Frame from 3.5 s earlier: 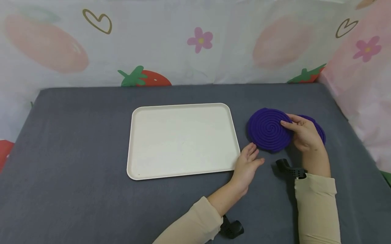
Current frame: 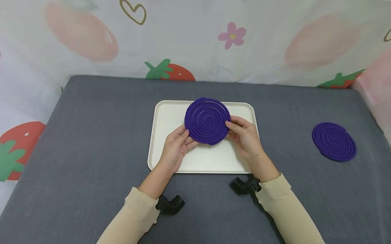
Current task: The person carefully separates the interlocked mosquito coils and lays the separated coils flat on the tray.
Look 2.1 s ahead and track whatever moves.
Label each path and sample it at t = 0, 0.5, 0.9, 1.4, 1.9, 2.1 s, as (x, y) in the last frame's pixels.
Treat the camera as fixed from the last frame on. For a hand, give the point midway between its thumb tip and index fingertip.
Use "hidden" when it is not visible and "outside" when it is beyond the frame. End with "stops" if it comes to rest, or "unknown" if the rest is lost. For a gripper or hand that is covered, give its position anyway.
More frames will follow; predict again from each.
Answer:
purple spiral mosquito coil: (208, 121) (207, 122) (205, 122) (201, 120) (196, 121) (187, 123)
purple spiral mosquito coil: (208, 121) (209, 122) (208, 122) (207, 122) (213, 120) (217, 119)
left hand: (189, 125) (190, 126) (190, 127) (187, 125) (182, 124) (176, 124)

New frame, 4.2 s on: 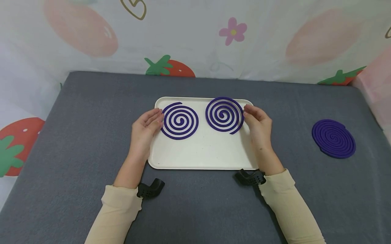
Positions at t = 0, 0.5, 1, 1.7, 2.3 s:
left hand: (160, 114) (161, 115) (162, 115) (170, 117) (212, 131)
right hand: (240, 110) (241, 110) (239, 110) (252, 108) (284, 117)

